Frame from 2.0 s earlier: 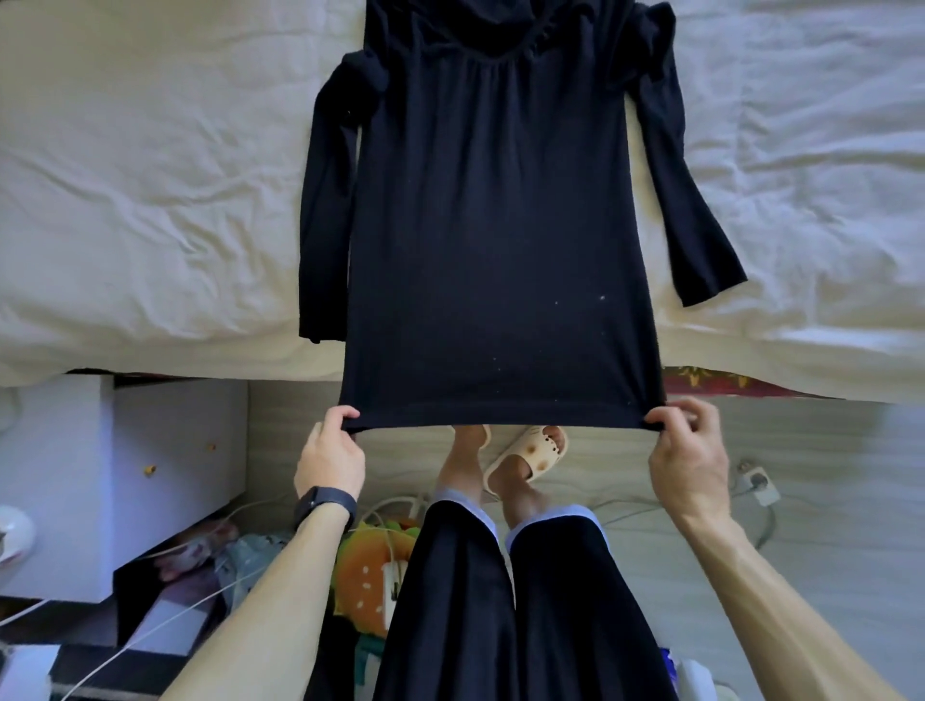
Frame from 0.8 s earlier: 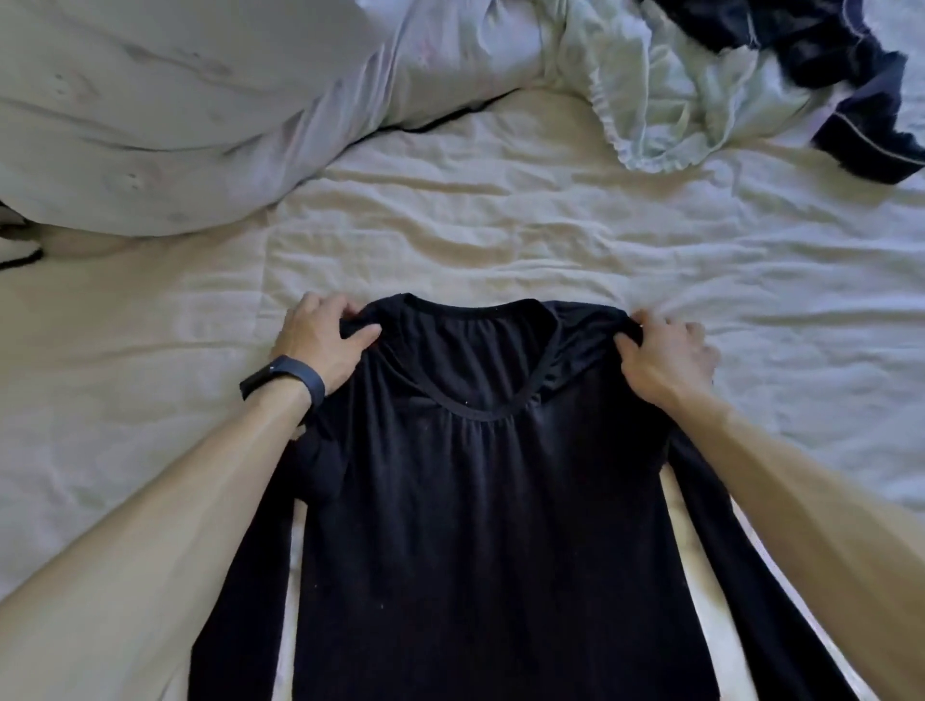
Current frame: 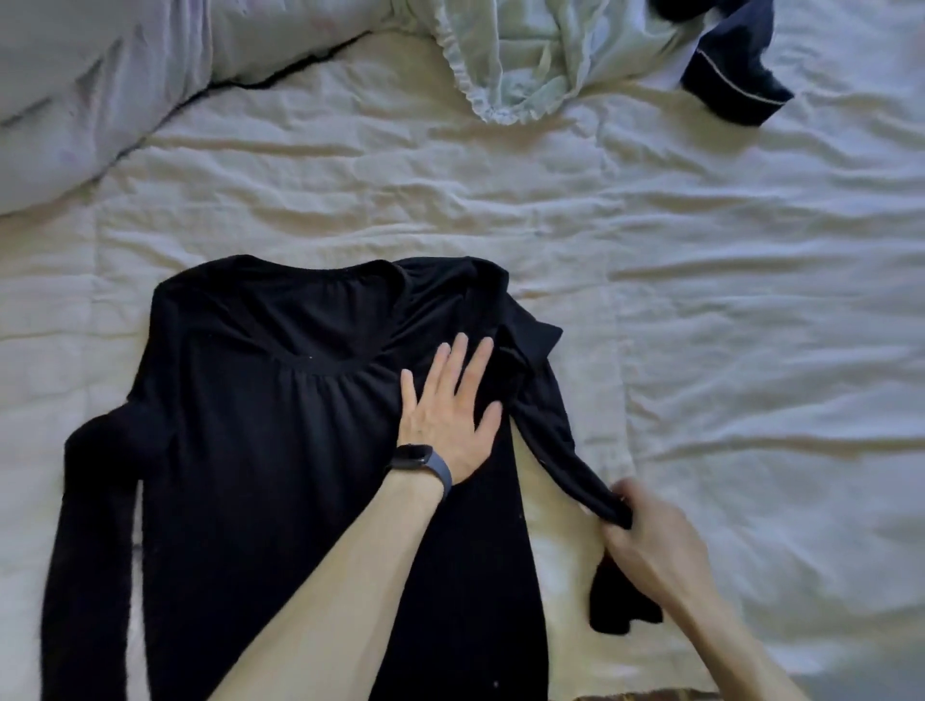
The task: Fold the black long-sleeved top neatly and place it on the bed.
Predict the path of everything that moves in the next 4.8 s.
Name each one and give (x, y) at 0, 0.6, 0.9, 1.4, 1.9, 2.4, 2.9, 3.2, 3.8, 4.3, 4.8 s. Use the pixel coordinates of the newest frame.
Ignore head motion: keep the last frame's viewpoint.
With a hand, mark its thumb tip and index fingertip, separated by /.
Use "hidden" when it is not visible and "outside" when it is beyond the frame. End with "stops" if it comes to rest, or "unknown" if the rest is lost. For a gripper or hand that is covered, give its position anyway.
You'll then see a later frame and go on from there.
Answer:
black long-sleeved top: (332, 513) (399, 512) (459, 470) (518, 446) (725, 424) (816, 374) outside outside (659, 433) stops
left hand: (496, 404)/(483, 341) (542, 353)/(520, 302) (592, 338)/(593, 294) (614, 319)/(598, 287) (725, 372)/(714, 324) (854, 322)/(838, 318) (906, 320)/(879, 312) (910, 314)/(902, 302) (562, 384)/(529, 343) (698, 341)/(667, 319) (701, 318)/(691, 293)
right hand: (609, 517)/(610, 505) (823, 386)/(832, 342) (831, 371)/(857, 300) outside outside (903, 366)/(893, 385) (906, 367)/(889, 383) outside/(922, 377) (609, 389)/(601, 346) (890, 344)/outside outside

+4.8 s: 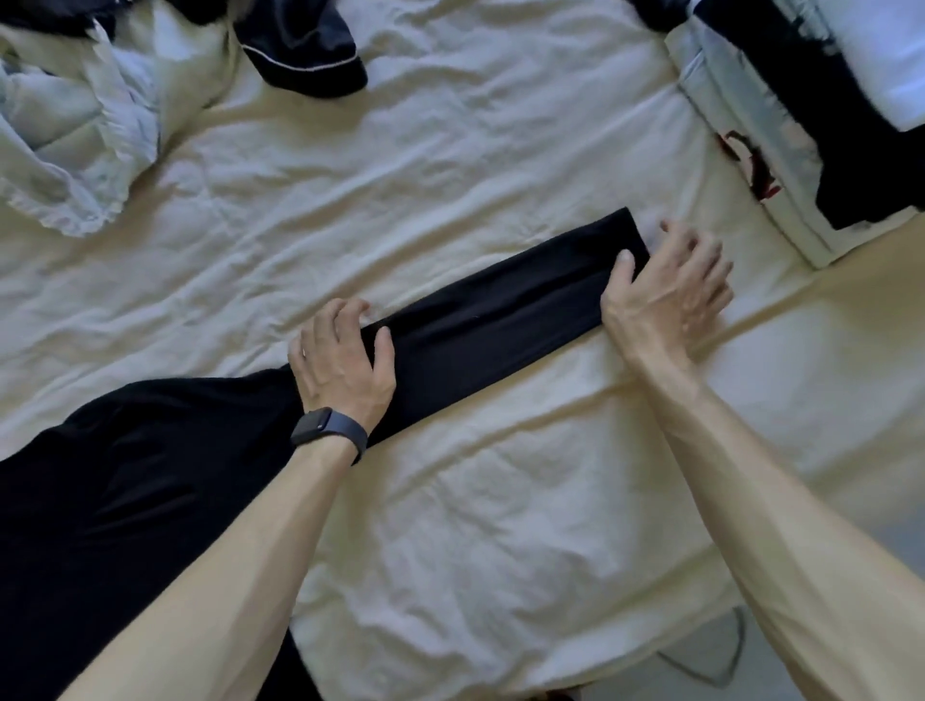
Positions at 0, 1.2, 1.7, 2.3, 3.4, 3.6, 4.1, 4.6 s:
black long-sleeved top: (94, 607) outside outside outside outside outside outside outside
left hand: (380, 334)/(363, 310) outside outside outside outside outside outside outside
right hand: (630, 257)/(666, 232) outside outside outside outside outside outside outside

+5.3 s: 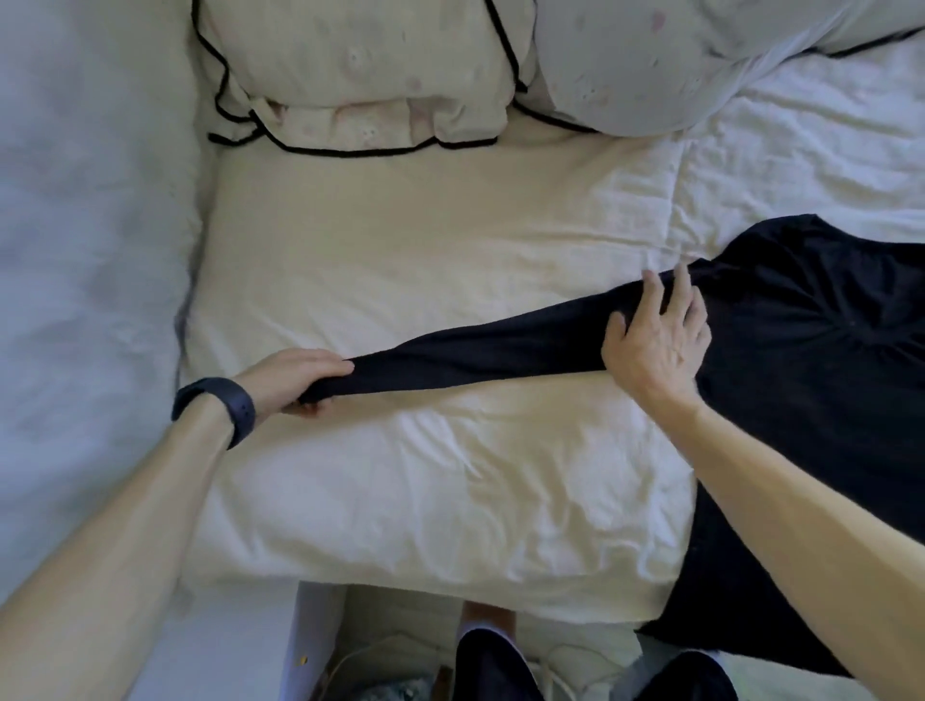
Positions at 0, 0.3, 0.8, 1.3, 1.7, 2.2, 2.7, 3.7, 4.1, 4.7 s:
black long-sleeved top: (831, 463) (817, 462) (817, 458) (792, 438) (766, 413) (734, 402) (765, 403) (855, 466) stops
left hand: (361, 365)/(351, 380) (373, 392)/(353, 370) (325, 376)/(316, 364) (339, 382)/(314, 357) (319, 374)/(296, 364) (303, 386)/(292, 364) (311, 379)/(302, 382) (491, 380)/(489, 330) (542, 369)/(528, 322) (863, 405)/(859, 356)
right hand: (619, 317)/(648, 275) (455, 371)/(464, 335) (433, 328)/(420, 321) (369, 358)/(373, 340) (346, 343)/(347, 344) (338, 300)/(321, 309) (300, 315)/(308, 309) (533, 325)/(571, 276) (651, 329)/(681, 289) outside

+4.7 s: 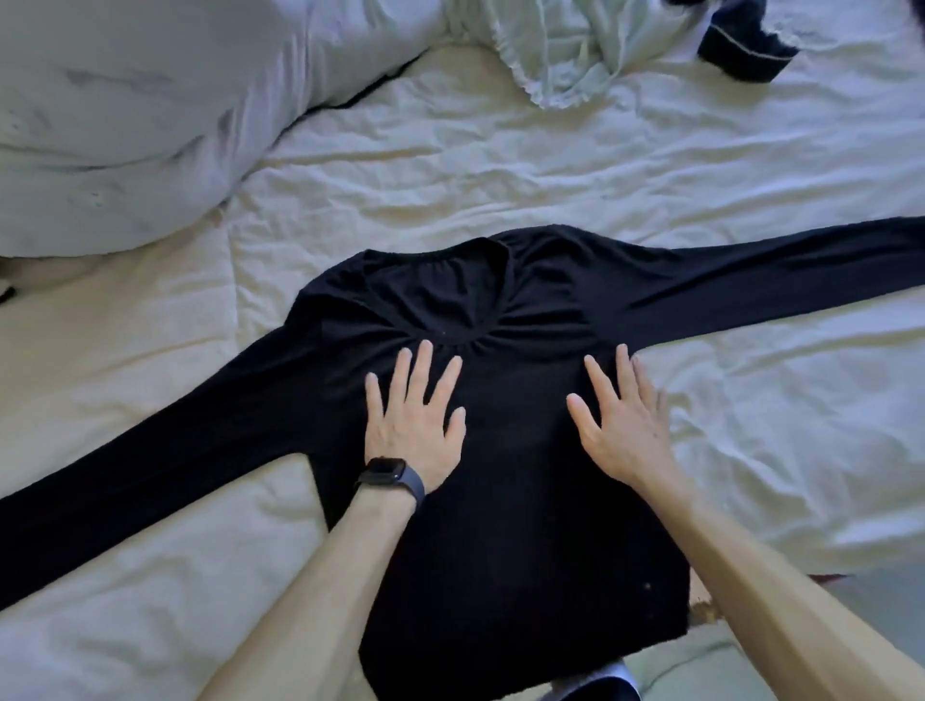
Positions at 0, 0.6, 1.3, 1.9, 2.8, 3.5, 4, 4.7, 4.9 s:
black long-sleeved top: (499, 477) (534, 422) (587, 448) (492, 463) (532, 437) (531, 417) (501, 447) stops
left hand: (458, 412)/(450, 362) (678, 355)/(678, 308) (650, 362)/(644, 366) (414, 691)/(396, 678) (580, 239)/(549, 254) (572, 232)/(552, 223) (563, 463)/(535, 408) (420, 677)/(439, 596) (262, 599)/(255, 534)
right hand: (575, 396)/(593, 357) (886, 248)/(880, 266) (655, 446)/(642, 409) (553, 561)/(566, 516) (612, 347)/(595, 353) (632, 342)/(615, 350) (526, 332)/(536, 280) (478, 501)/(471, 439) (331, 508)/(319, 454)

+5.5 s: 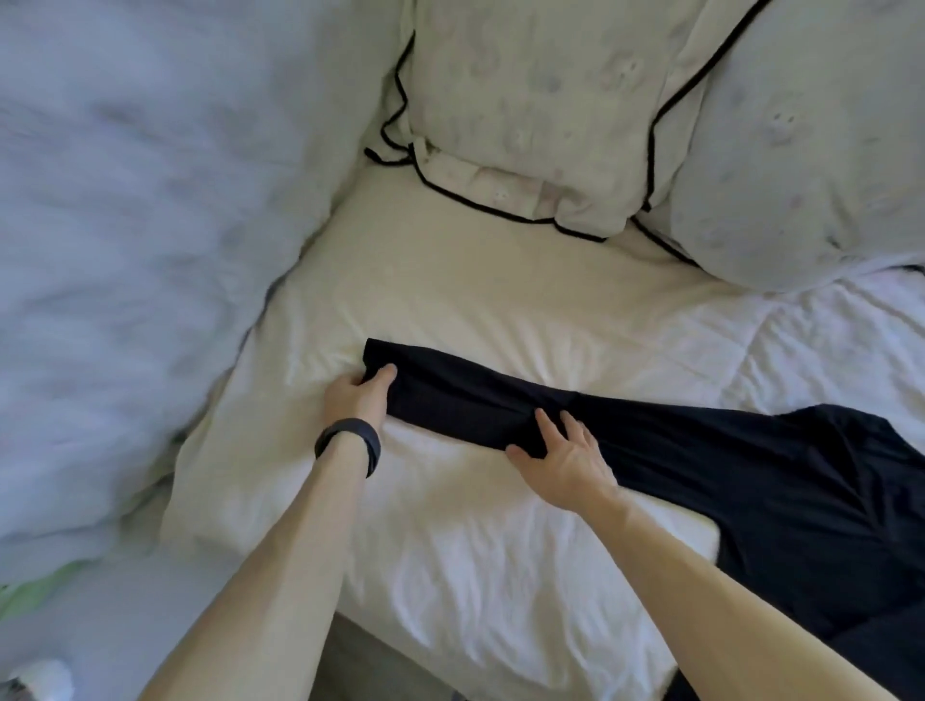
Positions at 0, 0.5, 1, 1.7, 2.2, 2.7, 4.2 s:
black long-sleeved top: (846, 578) outside outside outside outside (875, 679) outside
left hand: (388, 364)/(384, 385) outside outside (882, 687)/(856, 674) (816, 569)/(799, 572) (761, 542)/(756, 551) outside
right hand: (509, 441)/(540, 408) (924, 484)/(820, 526) outside outside outside (831, 438)/(821, 441) outside

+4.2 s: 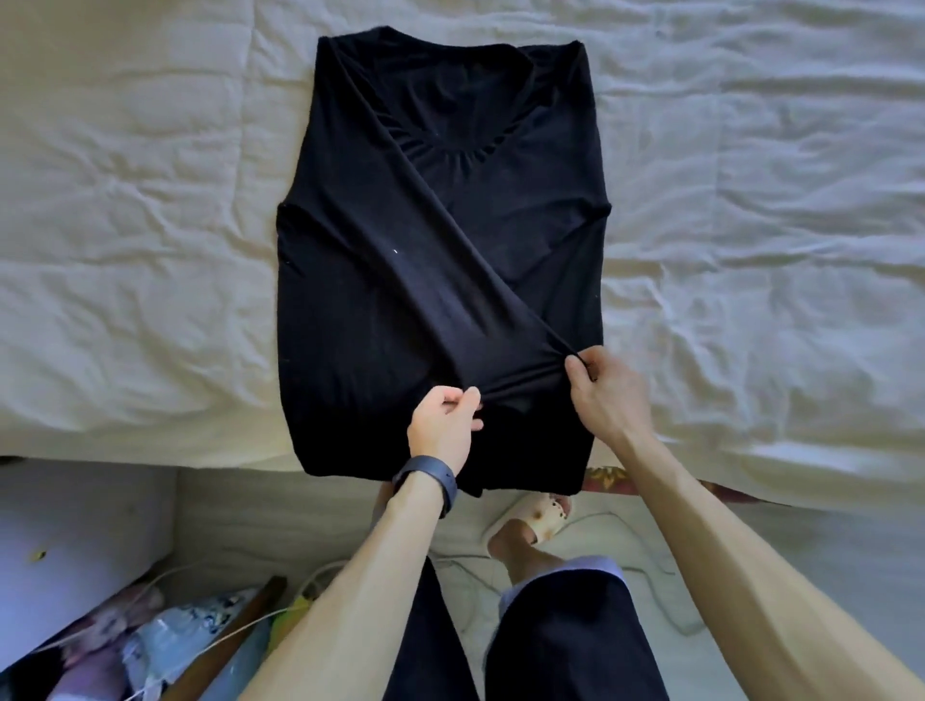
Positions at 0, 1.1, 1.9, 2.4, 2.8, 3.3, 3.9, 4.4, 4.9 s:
black long-sleeved top: (445, 275) (449, 298) (443, 269) (444, 281) (452, 306) (445, 373) (422, 341) (445, 234) (445, 194)
left hand: (472, 389)/(471, 397) (511, 449)/(496, 454) (398, 367)/(374, 318) (334, 447)/(319, 452) (329, 494)/(323, 501) (260, 564)/(259, 561) (199, 460)/(214, 450) (295, 160)/(295, 173) (284, 43)/(285, 68)
right hand: (574, 355)/(572, 367) (593, 425)/(601, 402) (503, 340)/(536, 290) (563, 459)/(579, 470) (566, 513)/(570, 525) (625, 586)/(618, 590) (649, 511)/(638, 497) (601, 223)/(604, 235) (623, 94)/(616, 118)

